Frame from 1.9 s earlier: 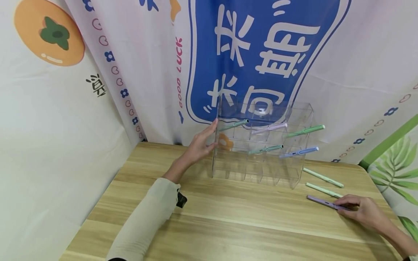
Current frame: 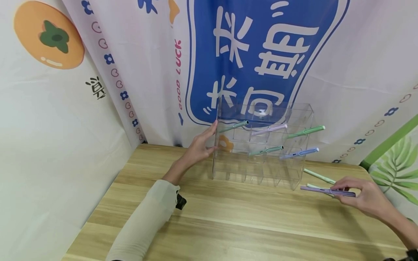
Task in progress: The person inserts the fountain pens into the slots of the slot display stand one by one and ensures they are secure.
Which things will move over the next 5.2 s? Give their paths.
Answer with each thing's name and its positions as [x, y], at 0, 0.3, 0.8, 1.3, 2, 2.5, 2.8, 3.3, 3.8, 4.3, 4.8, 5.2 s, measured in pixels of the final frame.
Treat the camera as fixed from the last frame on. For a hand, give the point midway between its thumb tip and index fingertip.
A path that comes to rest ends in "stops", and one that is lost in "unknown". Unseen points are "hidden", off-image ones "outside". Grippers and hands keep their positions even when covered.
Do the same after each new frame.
purple fountain pen: [328, 191] [325, 188] [322, 182] [315, 177] [297, 167] [283, 158] [276, 155] [265, 151] [253, 149] [242, 146] [236, 145] [234, 145]
right hand: [326, 194] [324, 190] [323, 186] [315, 179] [299, 170] [283, 161] [276, 157] [265, 152] [251, 150] [241, 146] [233, 145] [230, 145]

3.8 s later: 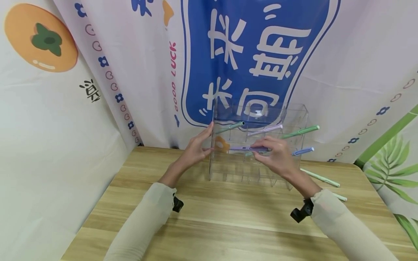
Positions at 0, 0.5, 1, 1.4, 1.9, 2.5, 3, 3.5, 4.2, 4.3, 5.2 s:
purple fountain pen: [249, 149] [238, 146] [233, 146] [230, 146] stops
right hand: [247, 150] [237, 147] [229, 146] [226, 146] [224, 146] [223, 146] [225, 146] [230, 144] [245, 151] [247, 154] [275, 179]

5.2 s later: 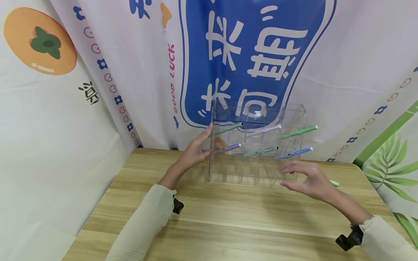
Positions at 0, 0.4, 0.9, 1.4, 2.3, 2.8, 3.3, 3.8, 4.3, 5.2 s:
right hand: [274, 179] [288, 187] [302, 188] [312, 189] [323, 194] [325, 195] [324, 196] [324, 195] [326, 196] [329, 190]

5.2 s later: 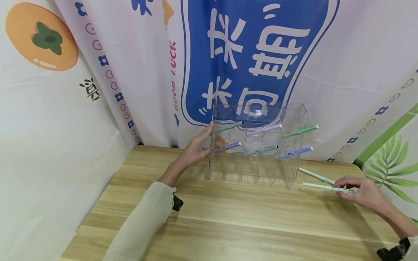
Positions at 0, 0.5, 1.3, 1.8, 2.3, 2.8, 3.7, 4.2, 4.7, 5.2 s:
pale green fountain pen: [329, 188] [329, 185] [320, 177] [310, 173] [302, 173] [296, 173] [291, 175] stops
right hand: [329, 190] [328, 187] [321, 179] [310, 175] [301, 174] [294, 175] [290, 177] [289, 176] [292, 175] [302, 177]

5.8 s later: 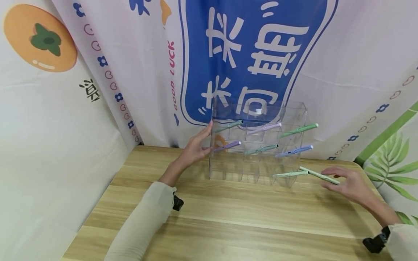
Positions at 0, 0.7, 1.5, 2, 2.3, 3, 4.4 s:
pale green fountain pen: [319, 175] [319, 175] [320, 176] [323, 178] [324, 179] [329, 184] [341, 187]
right hand: [316, 179] [321, 181] [320, 181] [322, 182] [324, 184] [329, 188] [341, 185]

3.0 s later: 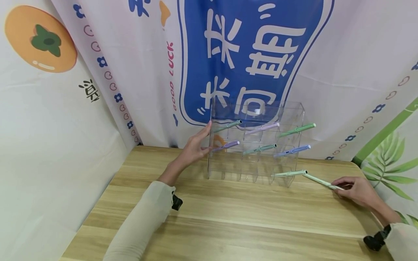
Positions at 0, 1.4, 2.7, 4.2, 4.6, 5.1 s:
pale green fountain pen: [324, 182] [334, 185] [333, 184] [302, 175] [290, 172] [277, 168]
right hand: [326, 187] [338, 184] [338, 185] [308, 176] [294, 173] [279, 169]

